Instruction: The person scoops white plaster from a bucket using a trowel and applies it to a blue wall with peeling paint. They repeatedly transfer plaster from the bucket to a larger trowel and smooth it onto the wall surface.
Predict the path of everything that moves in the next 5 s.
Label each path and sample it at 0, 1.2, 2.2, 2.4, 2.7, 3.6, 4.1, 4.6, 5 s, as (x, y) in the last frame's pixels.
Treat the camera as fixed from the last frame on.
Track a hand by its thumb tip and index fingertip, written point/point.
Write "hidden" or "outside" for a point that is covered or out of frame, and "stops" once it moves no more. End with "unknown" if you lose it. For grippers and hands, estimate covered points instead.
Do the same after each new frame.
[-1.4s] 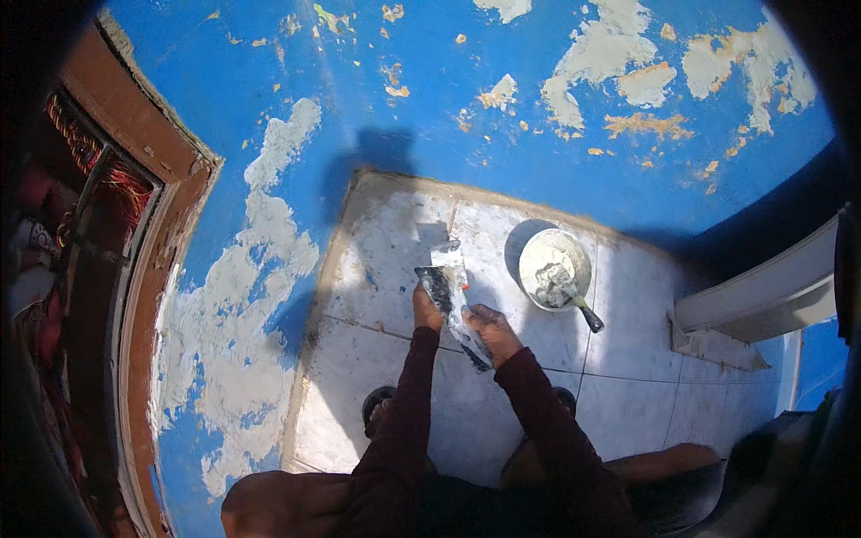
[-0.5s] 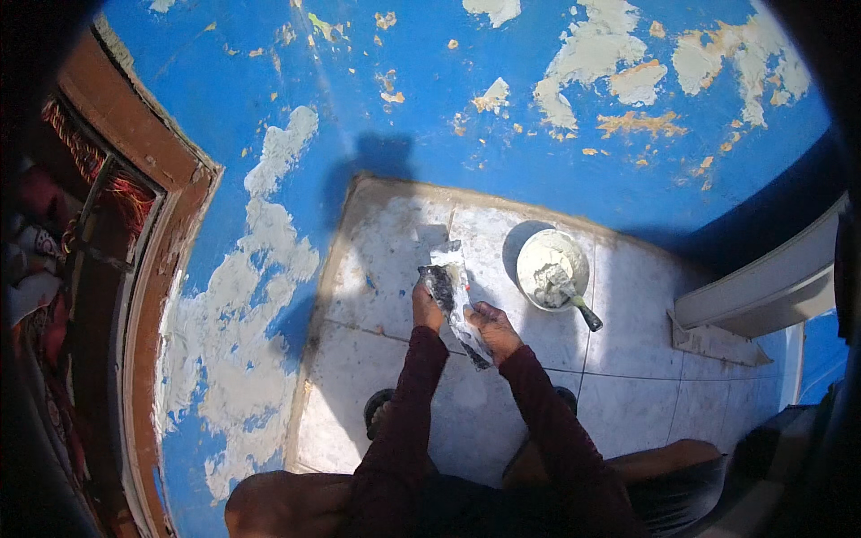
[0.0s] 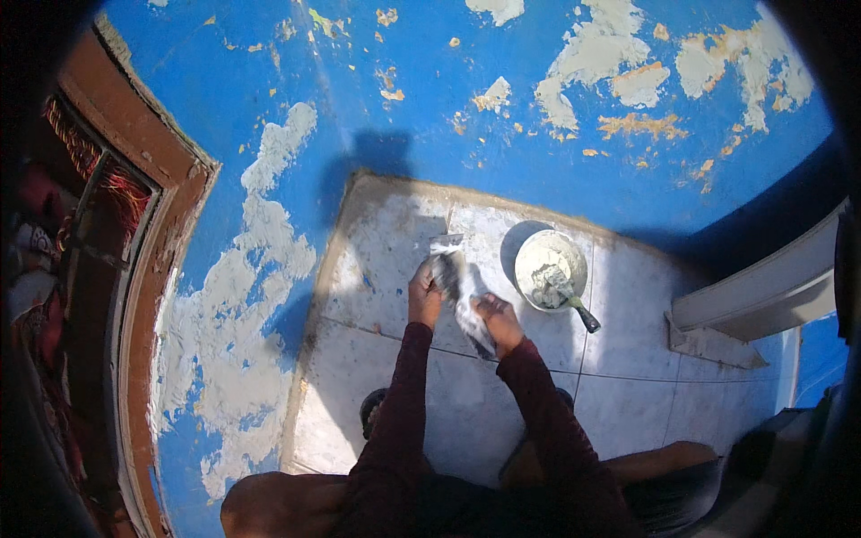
large rectangular plastering trowel: (465, 307) (455, 300) (477, 280) (477, 282) (476, 294) (485, 295) (483, 289) (470, 295) (461, 290)
flat metal scraper with orange grip: (445, 249) (445, 253) (425, 265) (427, 270) (424, 281) (465, 311) stops
left hand: (447, 279)/(444, 257) (439, 277)/(441, 268) (410, 270)/(428, 269) (411, 267)/(433, 269) (418, 278)/(423, 269) (452, 293)/(442, 283) (473, 273)/(476, 279) (459, 277)/(462, 285) (447, 271)/(450, 283)
right hand: (477, 300)/(476, 301) (469, 298)/(466, 303) (494, 283)/(494, 282) (496, 287)/(496, 287) (497, 286)/(494, 290) (506, 295)/(505, 302) (499, 281)/(503, 278) (506, 276)/(501, 284) (509, 286)/(503, 289)

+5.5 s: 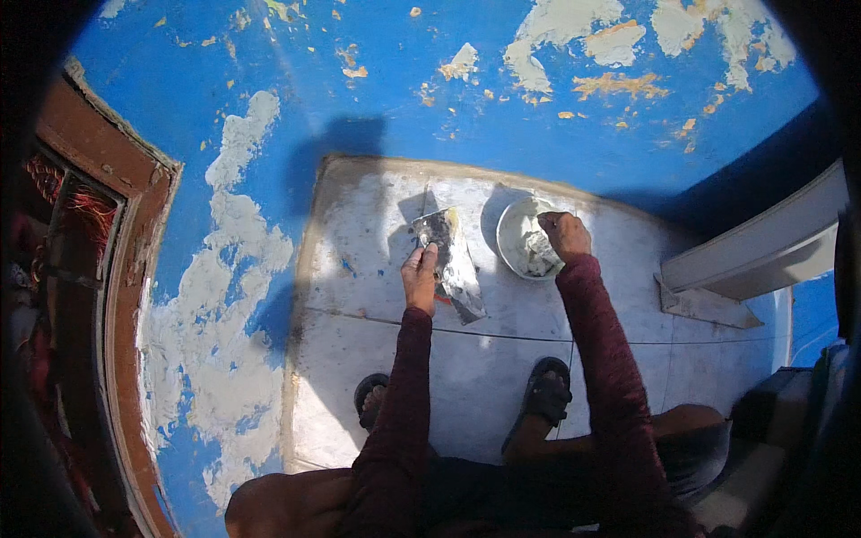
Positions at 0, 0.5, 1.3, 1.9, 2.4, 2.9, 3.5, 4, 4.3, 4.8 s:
large rectangular plastering trowel: (449, 264) (496, 273) (511, 277) (515, 288) (520, 282) (504, 251) (564, 235) (564, 220) (565, 209) (566, 222)
small trowel with black and green handle: (543, 238) (560, 244) (558, 262) (553, 292) (558, 290) (591, 256) (607, 254) (591, 242) (589, 274) (599, 255)
left hand: (431, 246)/(437, 252) (482, 250)/(492, 254) (493, 261)/(502, 265) (500, 275)/(508, 279) (507, 268)/(510, 270) (481, 234)/(486, 231) (551, 201)/(559, 201) (550, 176)/(551, 189) (550, 165)/(550, 183) (560, 188)/(560, 190)
right hand: (538, 223)/(543, 223) (577, 248)/(576, 235) (578, 264)/(567, 256) (560, 313)/(558, 290) (556, 297)/(549, 287) (601, 276)/(594, 265) (607, 271)/(613, 251) (594, 272)/(597, 249) (593, 292)/(594, 270) (605, 266)/(593, 254)

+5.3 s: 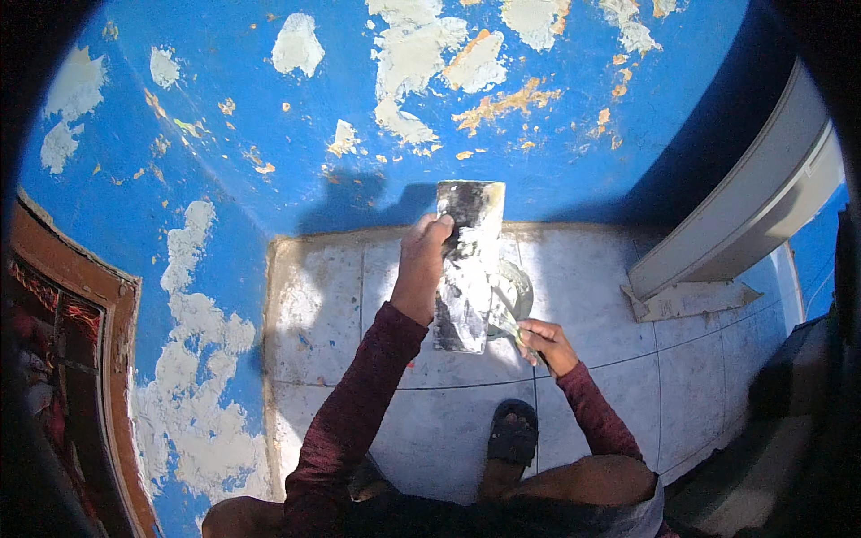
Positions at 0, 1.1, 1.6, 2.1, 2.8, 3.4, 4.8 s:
large rectangular plastering trowel: (465, 266) (381, 262) (346, 288) (333, 296) (379, 287) (402, 287) (433, 262)
flat metal scraper with orange grip: (391, 342) (391, 342) (393, 356) (395, 369) (471, 400) (565, 429) (393, 310)
small trowel with black and green handle: (514, 330) (509, 294) (514, 312) stops
left hand: (444, 225)/(457, 237) (350, 229)/(359, 237) (309, 266)/(321, 262) (304, 280)/(315, 275) (344, 267)/(358, 265) (368, 260)/(382, 254) (394, 233)/(410, 217)
right hand: (526, 331)/(517, 322) (521, 315)/(510, 292) (404, 349)/(412, 317) (418, 349)/(420, 341) (518, 424)/(508, 416) (571, 428)/(581, 406) (487, 305)/(455, 276)

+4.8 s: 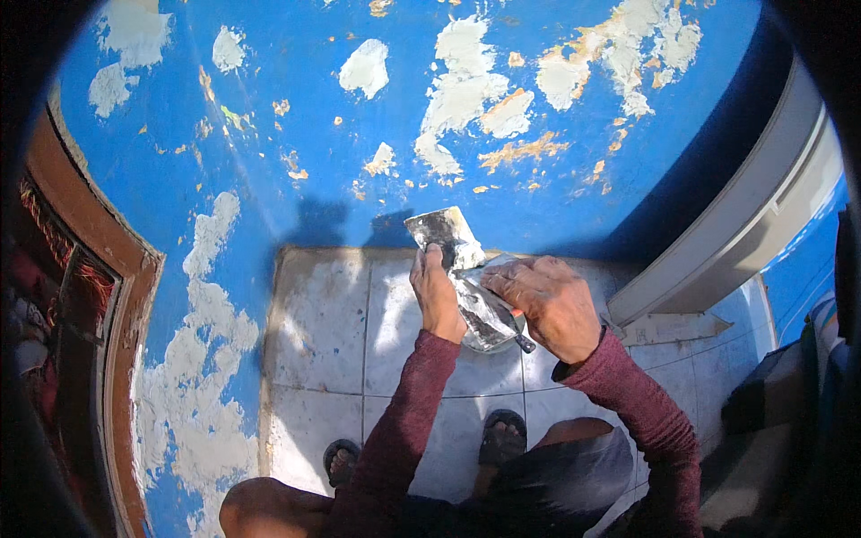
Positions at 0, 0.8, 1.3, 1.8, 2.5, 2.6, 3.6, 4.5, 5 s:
large rectangular plastering trowel: (461, 276) (440, 274) (447, 261) (452, 244) (360, 279) (356, 280) (356, 280) (353, 292) (351, 295)
flat metal scraper with orange grip: (490, 286) (616, 268) (616, 227) (607, 161) (564, 97) (555, 96) (512, 134) (506, 123) (531, 103)
left hand: (434, 247)/(444, 236) (411, 250)/(427, 245) (421, 235)/(436, 230) (427, 217)/(444, 216) (336, 247)/(358, 249) (334, 253)/(358, 254) (336, 252)/(357, 253) (334, 262)/(353, 264) (333, 260)/(354, 265)
right hand: (517, 307)/(495, 282) (576, 280)/(564, 266) (589, 233)/(563, 229) (605, 181)/(570, 174) (536, 147)/(544, 114) (530, 144)/(538, 109) (490, 175)/(504, 144) (485, 166)/(496, 129) (500, 148)/(529, 117)

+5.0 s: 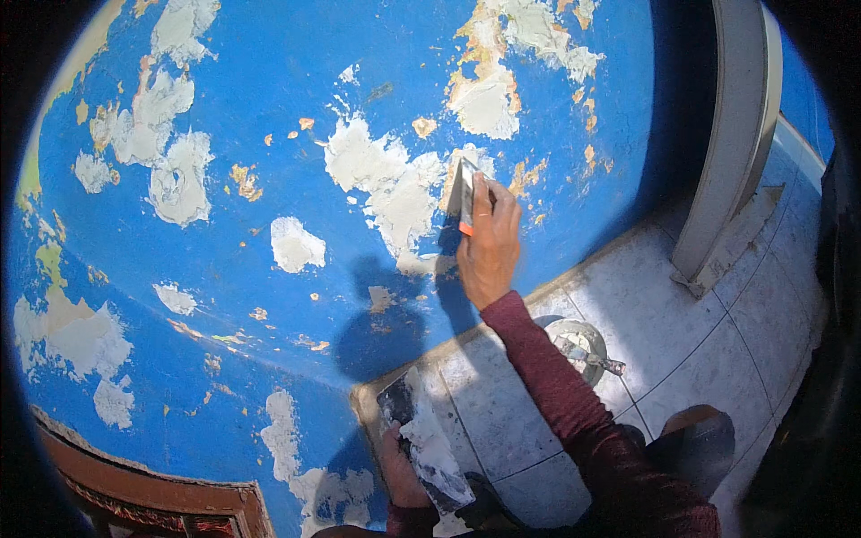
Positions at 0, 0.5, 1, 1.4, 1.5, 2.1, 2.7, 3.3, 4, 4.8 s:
flat metal scraper with orange grip: (467, 195) (432, 257) (440, 208) (454, 248) (447, 229) (494, 204) (459, 246) (486, 248) (466, 231) (462, 218)
left hand: (392, 424)/(413, 415) (375, 425)/(391, 412) (381, 429)/(398, 419) (381, 425)/(397, 412) (378, 427)/(395, 417) (377, 429)/(397, 421) (380, 428)/(397, 417) stops
right hand: (478, 220)/(482, 172) (448, 274)/(439, 234) (451, 232)/(448, 182) (468, 262)/(454, 223) (464, 243)/(452, 206) (493, 230)/(510, 186) (471, 258)/(463, 220) (488, 257)/(487, 222) (476, 257)/(472, 211) (479, 229)/(464, 196)

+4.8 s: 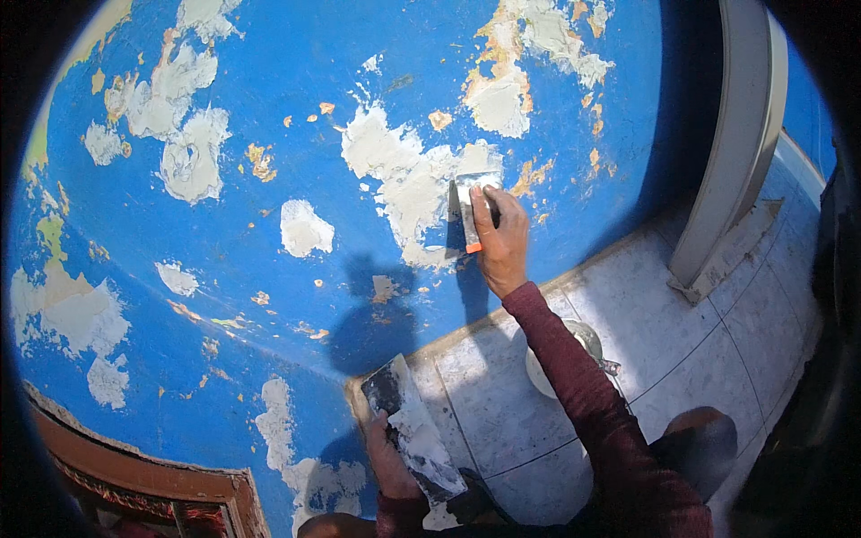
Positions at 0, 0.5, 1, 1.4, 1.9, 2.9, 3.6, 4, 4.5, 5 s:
large rectangular plastering trowel: (413, 429) (413, 430) (416, 428) (419, 427) (421, 420) (419, 392) (439, 379) (488, 385) (532, 370) (545, 365)
flat metal scraper with orange grip: (472, 211) (497, 230) (451, 228) (487, 216) (495, 239) (463, 360) (499, 277) (590, 331) (629, 370) (656, 374)
left hand: (379, 417)/(391, 405) (380, 414)/(398, 404) (388, 415)/(404, 404) (385, 413)/(401, 403) (388, 408)/(402, 399) (378, 376)/(397, 367) (398, 368)/(419, 354) (465, 377)/(465, 376) (516, 357)/(513, 357) (527, 350)/(528, 351)
right hand: (487, 223)/(476, 189) (499, 250)/(506, 209) (463, 246)/(460, 203) (498, 236)/(497, 194) (497, 263)/(491, 242) (473, 374)/(454, 363) (515, 268)/(511, 267) (604, 319)/(595, 312) (622, 346)/(618, 352) (622, 364)/(629, 372)

